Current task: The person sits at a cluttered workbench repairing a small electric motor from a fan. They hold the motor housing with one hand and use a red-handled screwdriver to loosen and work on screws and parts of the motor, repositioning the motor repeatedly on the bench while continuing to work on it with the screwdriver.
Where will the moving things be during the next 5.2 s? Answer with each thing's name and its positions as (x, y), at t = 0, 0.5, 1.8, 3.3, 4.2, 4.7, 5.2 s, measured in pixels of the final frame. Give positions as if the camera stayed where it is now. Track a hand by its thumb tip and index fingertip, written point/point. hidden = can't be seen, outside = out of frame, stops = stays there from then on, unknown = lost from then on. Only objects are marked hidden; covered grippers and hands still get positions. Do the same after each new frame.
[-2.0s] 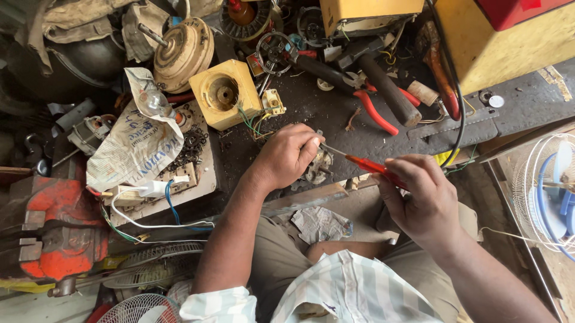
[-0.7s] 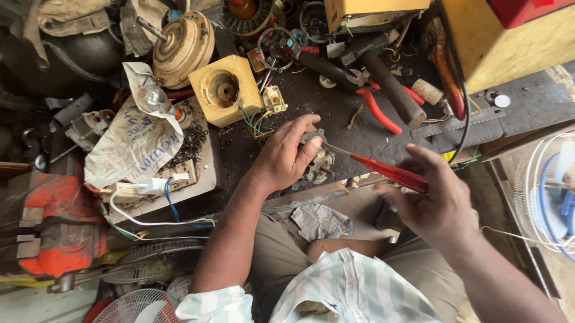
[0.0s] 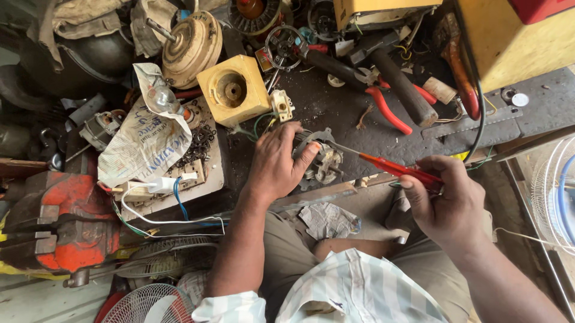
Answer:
left hand: (314, 145)/(298, 126) (307, 144)/(300, 129) (306, 144)/(301, 132) (309, 145)/(310, 132) stops
right hand: (405, 176)/(426, 163) (405, 175)/(417, 169) (397, 174)/(411, 164) (396, 193)/(393, 175) (399, 179)/(425, 165) (399, 177)/(416, 163) (403, 200)/(395, 185)

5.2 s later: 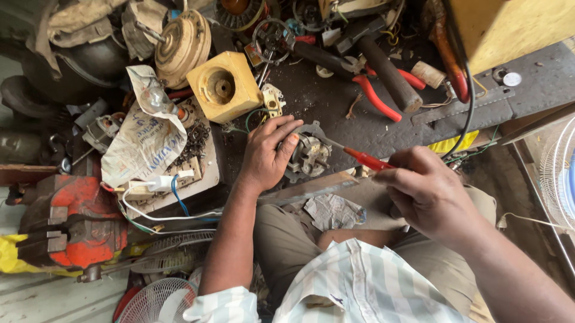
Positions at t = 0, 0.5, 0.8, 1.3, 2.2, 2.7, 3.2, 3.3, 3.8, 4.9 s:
red-handled screwdriver: (367, 160) (368, 159) (367, 159) (359, 166) (357, 169) (358, 167) (360, 169) (360, 168) (359, 169) (362, 162)
right hand: (389, 186)/(379, 171) (383, 169)/(389, 161) (381, 181)/(378, 165) (374, 188)/(376, 163) (370, 191)/(368, 172) (372, 188)/(367, 170) (376, 192)/(373, 171) (376, 190)/(373, 170) (373, 192)/(368, 171) (375, 180)/(386, 158)

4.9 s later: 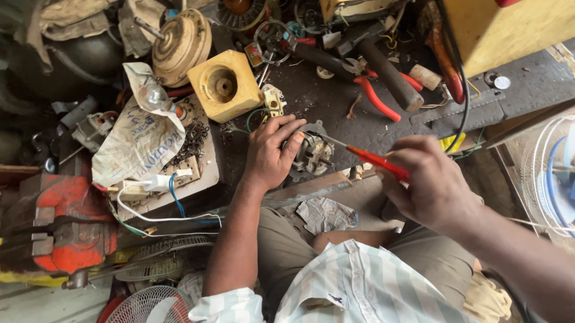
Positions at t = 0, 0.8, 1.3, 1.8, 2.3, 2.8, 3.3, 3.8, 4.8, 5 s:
right hand: (381, 175)/(393, 153) (392, 186)/(389, 163) (393, 170)/(399, 142) (388, 166)/(412, 150) (397, 179)/(402, 159) (390, 167)/(405, 148) (378, 176)/(388, 157) (388, 168)/(396, 158) (394, 181)/(392, 162) (390, 176)/(389, 153)

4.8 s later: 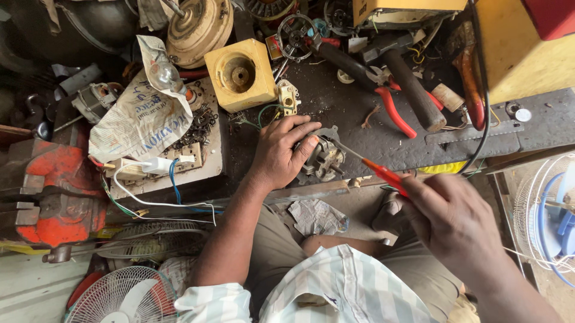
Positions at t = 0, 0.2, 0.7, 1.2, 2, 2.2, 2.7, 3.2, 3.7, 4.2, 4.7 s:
red-handled screwdriver: (383, 173) (384, 172) (387, 168) (389, 172) (382, 177) (382, 177) (382, 175) (382, 174) (383, 173) (380, 173) (377, 192)
left hand: (315, 139)/(317, 124) (315, 140)/(316, 125) (316, 138)/(316, 124) (315, 139)/(315, 123) (355, 161)/(327, 127) (355, 162)/(328, 127) (354, 162)/(328, 127) (353, 161)/(330, 128) (345, 153)/(327, 124) (313, 131)/(321, 126) (303, 157)/(312, 144)
right hand: (403, 200)/(405, 182) (400, 195)/(404, 172) (410, 190)/(423, 167) (405, 195)/(424, 180) (398, 197)/(414, 188) (396, 195)/(408, 188) (398, 190)/(408, 180) (395, 194)/(410, 180) (395, 194)/(412, 171) (397, 189)/(408, 179) (390, 220)/(404, 194)

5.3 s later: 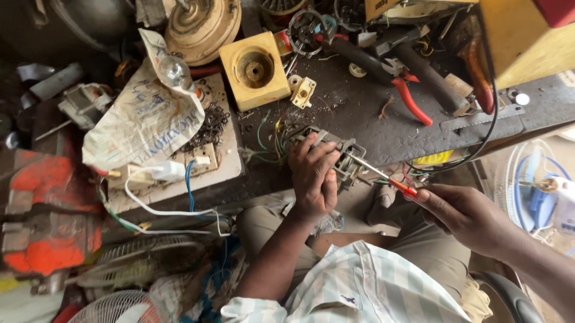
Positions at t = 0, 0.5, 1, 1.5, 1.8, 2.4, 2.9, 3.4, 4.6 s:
red-handled screwdriver: (401, 187) (416, 180) (425, 171) (413, 187) (412, 185) (418, 180) (422, 177) (419, 180) (427, 160)
left hand: (331, 169)/(336, 152) (333, 174)/(336, 155) (334, 179)/(333, 155) (334, 183)/(331, 155) (335, 183)/(332, 154) (337, 182)/(333, 153) (338, 184)/(333, 153) (338, 184)/(334, 154) (345, 163)/(341, 136)
right hand: (419, 198)/(414, 202) (422, 196)/(429, 177) (473, 182)/(474, 174) (463, 198)/(446, 196) (446, 206)/(453, 198) (452, 201)/(467, 193) (466, 194)/(472, 183) (471, 193)/(468, 182) (467, 180)/(475, 173)

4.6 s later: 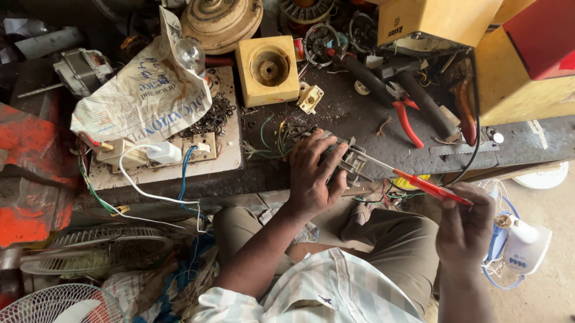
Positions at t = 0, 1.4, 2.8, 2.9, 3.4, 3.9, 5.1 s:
red-handled screwdriver: (412, 179) (351, 111) stops
small metal electric motor: (335, 157) (347, 158) (340, 164) (338, 168) (331, 163) (334, 160) (328, 158)
left hand: (343, 171)/(343, 144) (348, 172)/(342, 141) (347, 178)/(340, 146) (345, 178)/(337, 146) (336, 171)/(327, 143) stops
right hand: (448, 201)/(455, 196) (375, 141)/(380, 131) (345, 157)/(351, 151) (342, 156)/(347, 150) (340, 156)/(346, 152) (345, 161)/(348, 150) (351, 154)/(351, 150)

